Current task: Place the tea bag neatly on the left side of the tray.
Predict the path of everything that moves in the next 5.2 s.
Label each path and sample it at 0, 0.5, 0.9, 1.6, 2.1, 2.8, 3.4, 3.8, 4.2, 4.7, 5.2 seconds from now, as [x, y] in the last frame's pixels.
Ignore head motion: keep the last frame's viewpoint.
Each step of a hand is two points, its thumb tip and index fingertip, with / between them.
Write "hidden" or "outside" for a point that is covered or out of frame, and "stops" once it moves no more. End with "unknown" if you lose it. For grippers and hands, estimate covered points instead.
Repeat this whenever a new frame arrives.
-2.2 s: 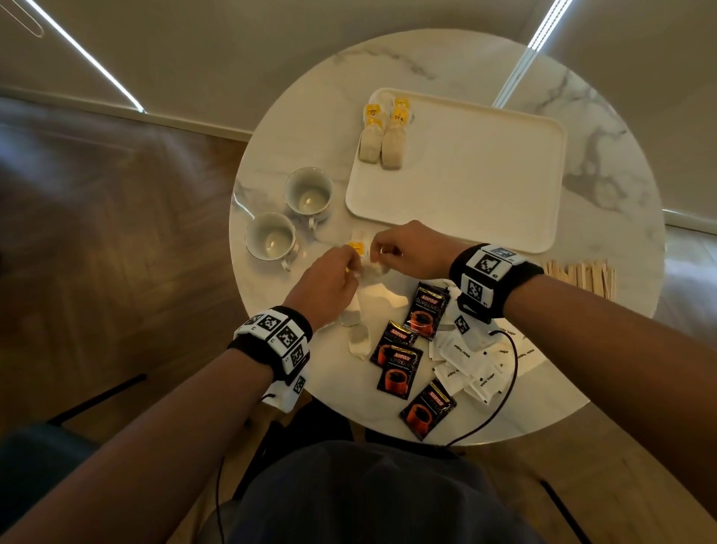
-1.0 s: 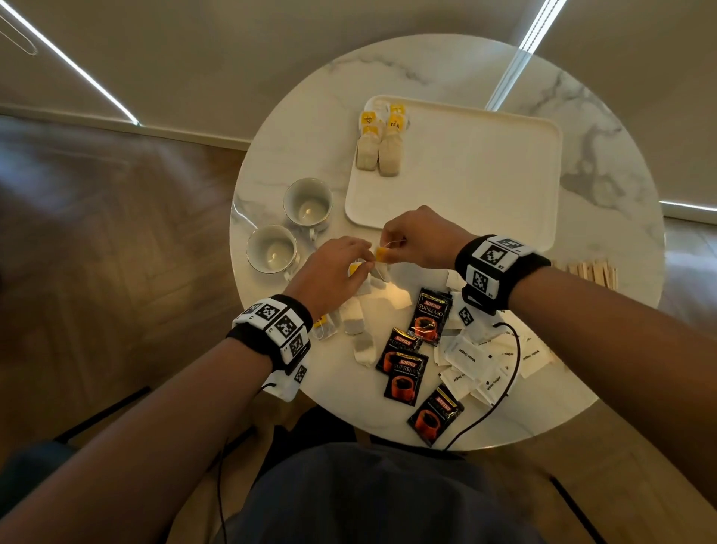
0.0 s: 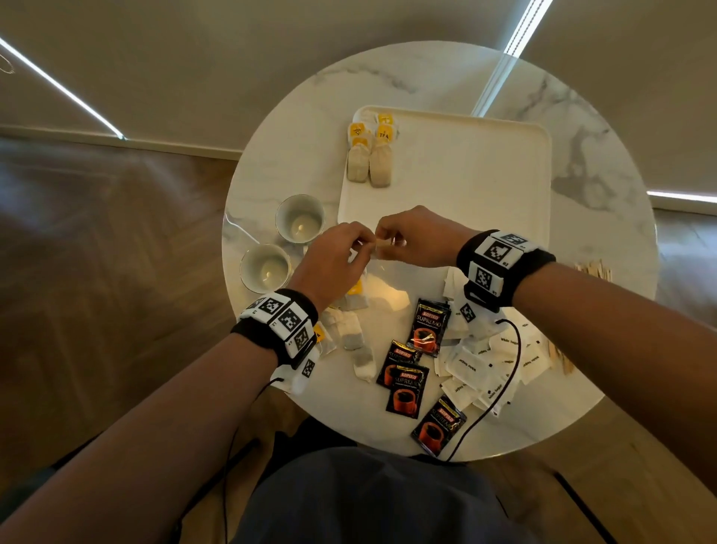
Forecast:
tea bag with yellow tag: [370, 251] [377, 192] [358, 179] [358, 184] stops
tea bag with yellow tag: [354, 296] [354, 296] [354, 296] [354, 296] [354, 296] [354, 296] [358, 295] [365, 293] [375, 284] [379, 266] [383, 265]
tea bag with yellow tag: [353, 266] [353, 266] [353, 266] [353, 266] [353, 266] [353, 266] [353, 266] [353, 266] [354, 272] [356, 274] [365, 286]
left hand: [370, 245]/[371, 241] [372, 240]/[377, 230] [368, 236]/[375, 235] [368, 239]/[374, 236] [367, 243]/[372, 232] [346, 297]/[348, 278] [352, 299]/[349, 279] [356, 291]/[355, 286] [348, 279]/[345, 253] [350, 279]/[352, 269] [353, 291]/[366, 281]
right hand: [373, 251]/[380, 245] [382, 179]/[388, 186] [369, 167]/[366, 162] [363, 199]/[366, 187] [358, 195]/[365, 189] [371, 275]/[368, 275] [367, 295]/[364, 276] [370, 296]/[370, 277] [377, 279]/[389, 277] [387, 259]/[394, 259] [388, 256]/[396, 256]

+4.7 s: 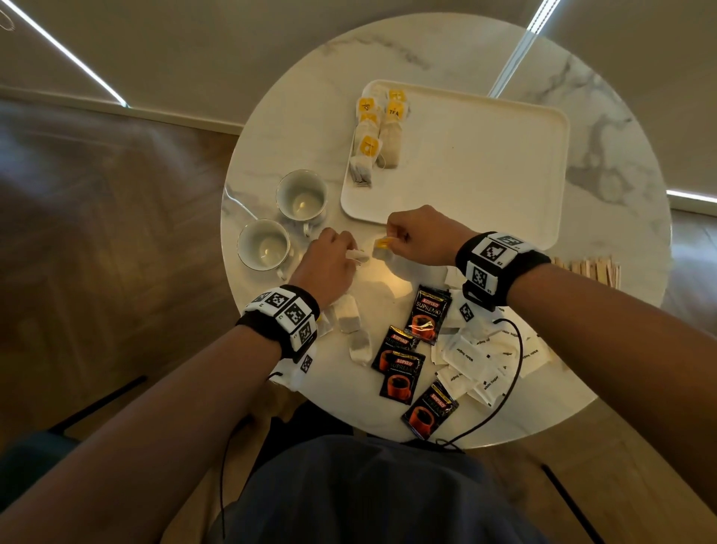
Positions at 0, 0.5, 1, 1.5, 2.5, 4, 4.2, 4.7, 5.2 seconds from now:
tea bag with yellow tag: [381, 249] [385, 248] [386, 241] [383, 237] [387, 180] [381, 164] [384, 155] stops
tea bag with yellow tag: [356, 256] [365, 268] [371, 264] [381, 255] [390, 188] [377, 183] [380, 176] stops
left hand: [350, 261]/[352, 250] [353, 273]/[366, 263] [356, 268]/[372, 259] [374, 251]/[371, 247] [371, 226]/[370, 211] [370, 232]/[372, 218] [352, 255]/[358, 244] [321, 317]/[321, 300] [320, 322]/[303, 311]
right hand: [389, 242]/[397, 243] [390, 239]/[399, 239] [389, 232]/[395, 230] [392, 230]/[396, 228] [393, 168]/[396, 169] [395, 175]/[388, 174] [381, 206]/[375, 208] [346, 294]/[341, 284] [336, 291]/[338, 290]

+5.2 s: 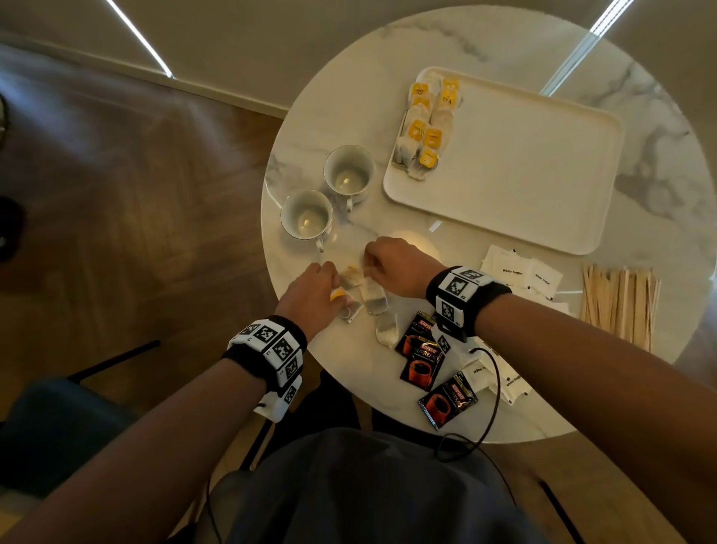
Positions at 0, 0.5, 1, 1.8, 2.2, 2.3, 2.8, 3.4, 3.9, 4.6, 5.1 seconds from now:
tea bag with yellow tag: [347, 306] [352, 307] [384, 267] [407, 192] [418, 160] [410, 163] stops
tea bag with yellow tag: [353, 276] [361, 281] [405, 235] [423, 175] [423, 177] [421, 177] [422, 173] [425, 164] stops
white tea bag: [375, 297] [375, 297] [375, 297] [375, 297] [375, 297] [375, 297] [375, 297] [375, 297] [392, 288] [398, 282] [427, 216]
white tea bag: [387, 329] [387, 329] [387, 329] [387, 329] [387, 329] [387, 329] [387, 329] [387, 329] [385, 324] [394, 265] [402, 218]
left hand: [350, 299]/[335, 286] [354, 300]/[344, 290] [374, 257]/[384, 257] [403, 159]/[412, 161] [408, 177]/[418, 180] [407, 187]/[417, 187] [416, 211]/[420, 208] [393, 325]/[380, 317] [382, 322]/[380, 309] [384, 314]/[376, 307] [407, 212]/[402, 210]
right hand: [371, 269]/[371, 269] [364, 272]/[362, 269] [412, 232]/[408, 225] [441, 175]/[433, 172] [433, 173]/[434, 167] [429, 175]/[431, 171] [433, 175]/[431, 171] [395, 288]/[395, 275] [399, 281]/[401, 281] [399, 283]/[401, 280] [440, 207]/[435, 205]

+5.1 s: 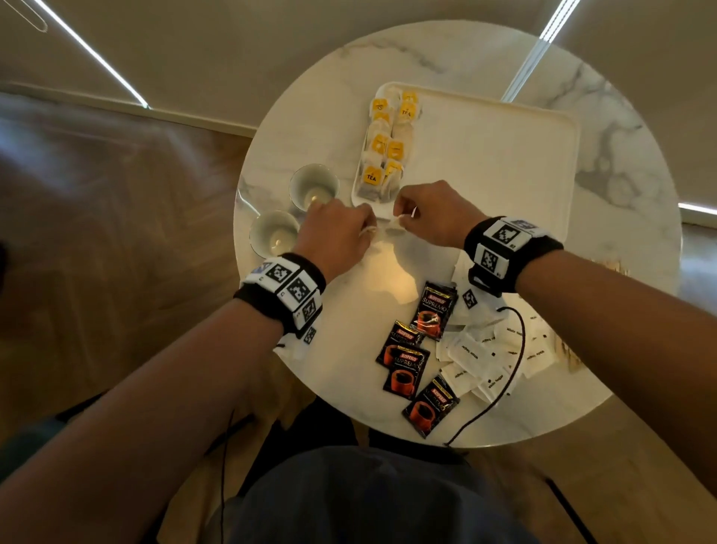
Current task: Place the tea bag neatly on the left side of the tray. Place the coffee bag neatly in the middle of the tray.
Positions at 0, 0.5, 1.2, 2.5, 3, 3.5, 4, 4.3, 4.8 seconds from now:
white tea bag: [394, 227] [393, 204] [390, 193] stops
white tea bag: [369, 231] hidden hidden [368, 192] stops
black and red coffee sachets: [432, 310] [432, 310] [432, 310] [430, 312] [430, 309] [422, 303] [413, 299] [408, 300] [414, 284]
single black and red coffee sachet: [430, 405] [430, 405] [430, 405] [430, 405] [425, 395] [415, 381] stops
left hand: [372, 225]/[368, 223] [369, 186]/[371, 185] [369, 184]/[373, 187] [424, 361]/[407, 330] [422, 398]/[411, 346] [417, 326]/[400, 298] [417, 307]/[411, 272] [415, 295]/[408, 274] [414, 273]/[414, 264]
right hand: [405, 218]/[400, 216] [405, 190]/[396, 189] [396, 208]/[406, 201] [429, 285]/[431, 283] [434, 300]/[435, 284] [436, 293]/[438, 279] [432, 293]/[435, 275] [427, 287]/[432, 275] [439, 264]/[442, 265]

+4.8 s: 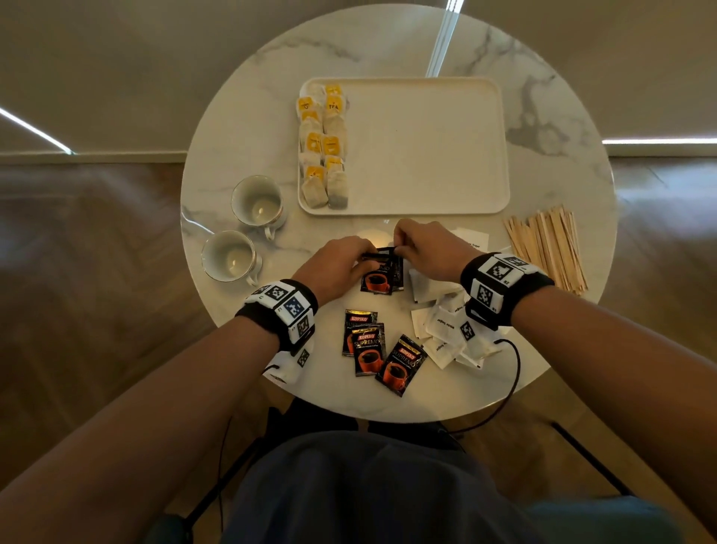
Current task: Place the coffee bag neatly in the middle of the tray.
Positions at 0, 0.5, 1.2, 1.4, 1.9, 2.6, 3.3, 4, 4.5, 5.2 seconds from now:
black and red coffee sachets: [381, 271] [382, 234] [368, 260] [374, 258] [373, 230] [379, 227] [385, 183] [366, 118] [364, 117] [362, 104]
left hand: [375, 261]/[374, 253] [376, 223]/[378, 212] [372, 248]/[379, 238] [374, 247]/[389, 223] [372, 217]/[376, 201] [374, 211]/[368, 199] [363, 198]/[362, 189] [365, 210]/[372, 209] [365, 214]/[371, 211] [361, 217]/[371, 211]
right hand: [397, 247]/[400, 247] [401, 226]/[397, 221] [413, 201]/[417, 182] [409, 209]/[409, 193] [397, 216]/[393, 215] [402, 213]/[391, 211] [398, 157]/[395, 159] [380, 88]/[377, 95] [365, 117]/[369, 92] [367, 127]/[364, 107]

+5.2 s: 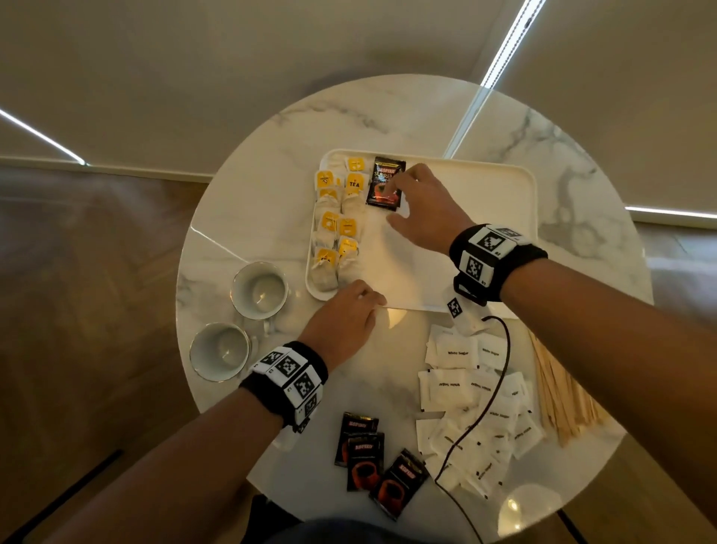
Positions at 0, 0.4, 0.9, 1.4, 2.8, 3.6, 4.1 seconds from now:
black and red coffee sachets: [361, 452] [361, 452] [362, 457] [354, 458] [381, 375] [387, 230] [384, 228]
left hand: [371, 313]/[383, 306] [369, 371]/[373, 364] [356, 459]/[357, 430] [354, 440]/[353, 419] [369, 351]/[377, 340] [370, 307]/[377, 301] [371, 306]/[379, 301]
right hand: [389, 217]/[387, 194] [392, 308]/[391, 292] [386, 445]/[386, 429] [369, 451]/[375, 438] [393, 356]/[399, 350] [397, 211]/[405, 212] [386, 221]/[403, 195]

